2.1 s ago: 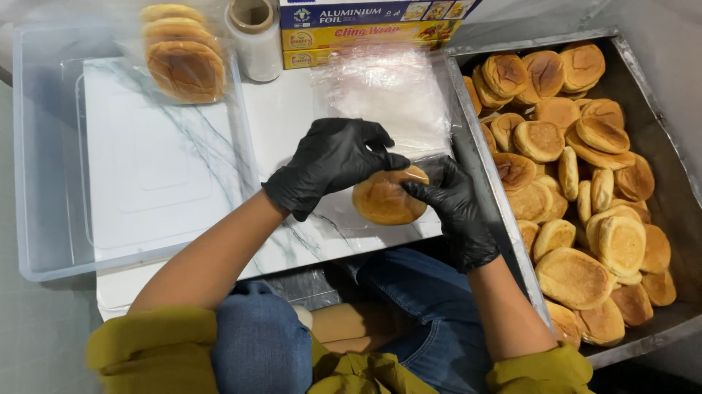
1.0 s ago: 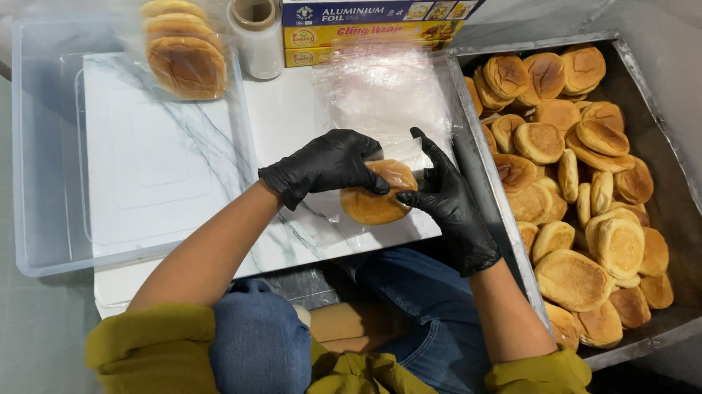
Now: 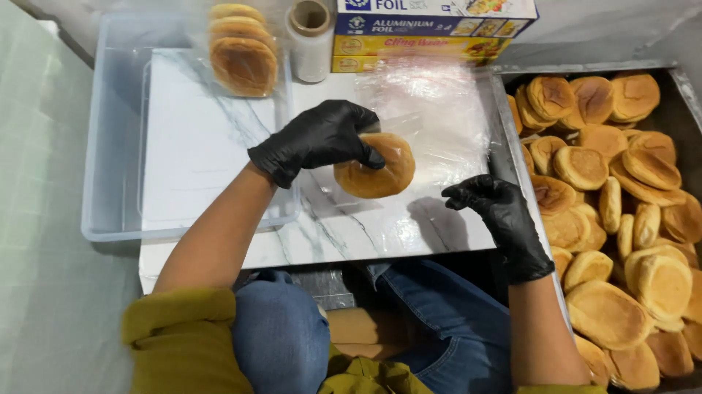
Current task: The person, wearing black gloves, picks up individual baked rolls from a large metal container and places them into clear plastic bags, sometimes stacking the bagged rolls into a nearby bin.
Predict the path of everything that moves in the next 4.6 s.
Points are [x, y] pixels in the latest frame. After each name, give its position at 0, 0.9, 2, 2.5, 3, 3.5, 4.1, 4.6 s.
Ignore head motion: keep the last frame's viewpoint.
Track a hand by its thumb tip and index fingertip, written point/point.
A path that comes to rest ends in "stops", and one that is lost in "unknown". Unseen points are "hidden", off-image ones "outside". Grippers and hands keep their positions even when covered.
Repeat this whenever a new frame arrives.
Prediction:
golden roll in clear bag: [375, 165] [254, 89] stops
clear plastic bag: hidden hidden hidden [432, 136] [468, 176] [462, 189] [463, 202] [458, 200]
left hand: [386, 164]/[377, 125] [248, 67]/[240, 67] [428, 145]/[431, 123] [441, 138]/[457, 116] [451, 199]/[481, 166] [477, 154]/[464, 92] [479, 165]/[466, 164] [473, 165]/[458, 161]
right hand: [440, 189]/[444, 188] [462, 183]/[455, 177] [461, 184]/[456, 177] [521, 156]/[539, 137] [511, 161]/[515, 155] [498, 169]/[500, 160] [528, 161]/[520, 171] [443, 205]/[500, 137]

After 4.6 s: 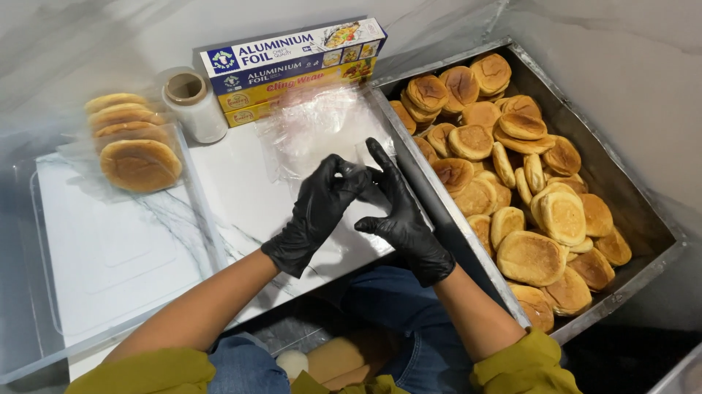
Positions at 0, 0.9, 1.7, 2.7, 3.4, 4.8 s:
clear plastic bag: [360, 208] [358, 215] [351, 215] [354, 201] [381, 196] [365, 224]
left hand: [362, 174]/[351, 174] [364, 178]/[362, 160] [349, 178]/[343, 179] [346, 167]/[334, 154] [346, 195]/[344, 164] [350, 189]/[353, 180]
right hand: [343, 217]/[372, 144] [396, 167]/[401, 163] [404, 167]/[408, 165] [395, 170]/[400, 160] [445, 141]/[438, 145] [401, 161]/[393, 172]

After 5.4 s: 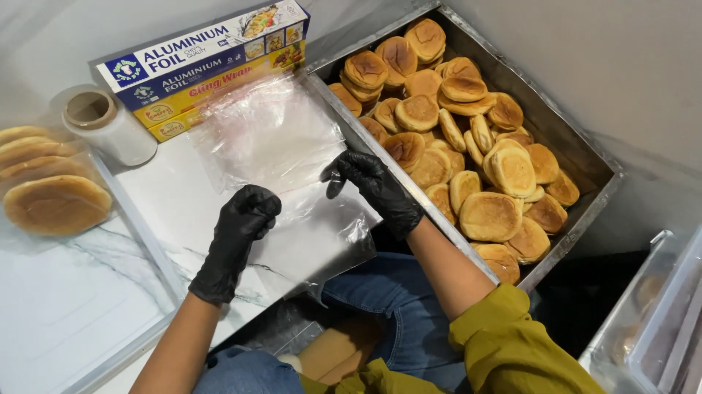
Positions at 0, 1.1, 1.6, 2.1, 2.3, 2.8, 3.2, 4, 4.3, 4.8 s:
clear plastic bag: [318, 224] [300, 236] [307, 231] [323, 231] [318, 241] [323, 259] [314, 262] [308, 255] [313, 247] [312, 237]
golden baked roll: [514, 172] [509, 161] [373, 106] [345, 150] [347, 154] [319, 185] [313, 191] [311, 202] [341, 169] [348, 160]
left hand: [278, 204]/[273, 201] [257, 212]/[256, 212] [247, 217]/[260, 186] [277, 215]/[280, 201] [293, 220]/[289, 200] [316, 204]/[307, 208] [323, 209]/[313, 218] [306, 215]/[296, 222] [299, 228]/[279, 193] [294, 227]/[285, 233]
right hand: [324, 163]/[320, 176] [502, 163]/[521, 153] [406, 99]/[401, 43] [353, 140]/[365, 98] [356, 138]/[369, 96] [330, 161]/[340, 121] [318, 164]/[331, 124] [317, 191]/[321, 149] [352, 150]/[359, 132] [363, 134]/[363, 130]

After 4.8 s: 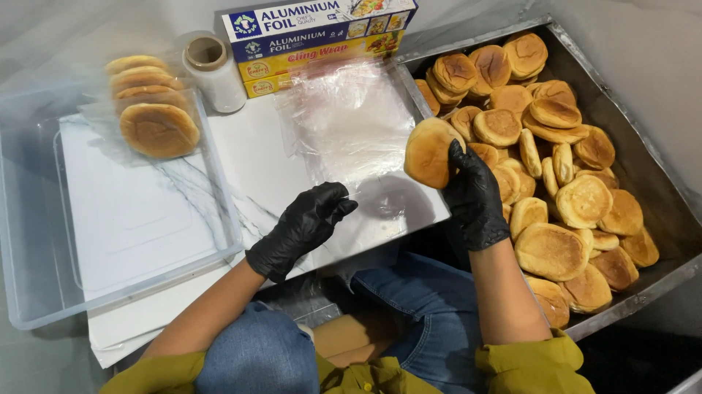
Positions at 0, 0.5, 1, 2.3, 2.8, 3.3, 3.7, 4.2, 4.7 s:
clear plastic bag: [367, 221] [369, 234] [366, 236] [381, 199] [373, 190] [367, 191] [369, 188] [364, 192] [366, 194]
golden baked roll: [434, 153] [395, 159] [376, 177] [388, 190] [383, 175] [370, 182] [370, 182] [361, 188] [364, 192]
left hand: [353, 207]/[343, 210] [356, 224]/[365, 218] [349, 200]/[350, 201] [330, 179]/[306, 148] [361, 201]/[354, 169] [358, 200]/[353, 174] [354, 199]/[348, 177] [358, 196]/[354, 172] [355, 194]/[355, 176]
right hand: [447, 134]/[447, 130] [402, 161]/[407, 141] [376, 222]/[378, 166] [388, 194]/[396, 145] [385, 178]/[401, 143] [404, 157]/[398, 149] [413, 184]/[401, 156] [395, 184]/[394, 151] [394, 177]/[395, 154]

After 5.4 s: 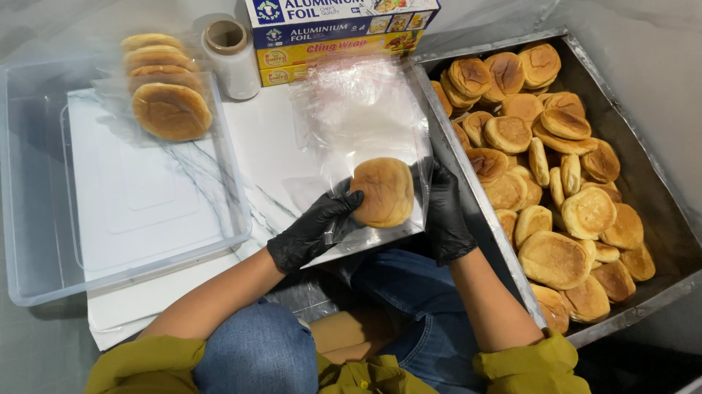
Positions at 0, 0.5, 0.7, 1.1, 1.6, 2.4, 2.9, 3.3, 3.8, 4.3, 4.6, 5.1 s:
clear plastic bag: [382, 195] [379, 197] [381, 198] [395, 188] [395, 185] [382, 188] [372, 188] [359, 174] [371, 180] [355, 158] [370, 159] [388, 161]
golden baked roll: [382, 193] [369, 193] [369, 197] [384, 181] [382, 176] [369, 180] [359, 185] [347, 172] [359, 190] [347, 165] [365, 170] [386, 178]
left hand: [369, 189]/[369, 176] [368, 192]/[368, 178] [376, 195]/[374, 176] [384, 206]/[378, 173] [385, 213]/[377, 193] [373, 190]/[360, 168] [357, 172]/[352, 159] [357, 175]/[345, 155] [358, 177]/[356, 164] [323, 146]/[327, 139] [335, 156]/[341, 145] [375, 194]/[362, 166]
right hand: [404, 175]/[410, 171] [408, 176]/[410, 173] [409, 165]/[409, 162] [410, 171]/[406, 168] [414, 176]/[405, 175] [433, 161]/[412, 161] [423, 161]/[405, 160] [402, 186]/[409, 163] [447, 153]/[448, 153] [380, 172]/[386, 170] [404, 161]/[409, 164] [424, 150]/[431, 156]

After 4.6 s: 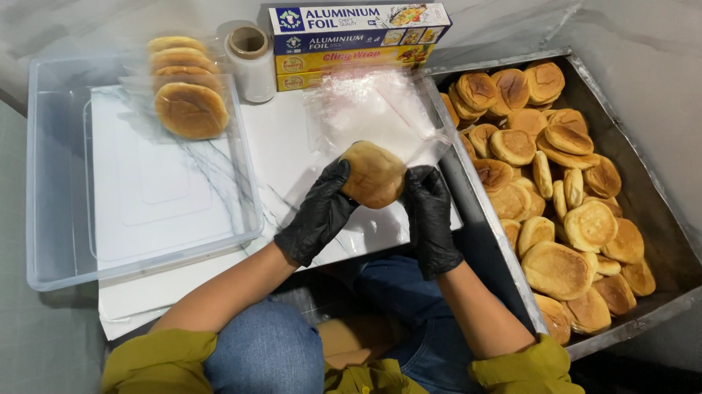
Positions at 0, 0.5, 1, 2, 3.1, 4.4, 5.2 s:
clear plastic bag: [378, 164] [396, 167] [376, 167] [380, 167] [378, 182] [400, 177] [384, 182]
golden baked roll: [373, 174] [394, 183] [378, 178] [381, 182] [376, 193] [400, 190] [384, 194]
left hand: [346, 159]/[351, 148] [383, 197]/[370, 170] [384, 194]/[370, 181] [392, 195]/[376, 182] [377, 170]/[371, 157] [374, 207]/[368, 171] [366, 169]/[373, 163]
right hand: [410, 168]/[415, 171] [430, 157]/[437, 164] [414, 179]/[427, 147] [402, 175]/[411, 177] [402, 158]/[403, 157] [423, 153]/[417, 161] [407, 163]/[411, 168]

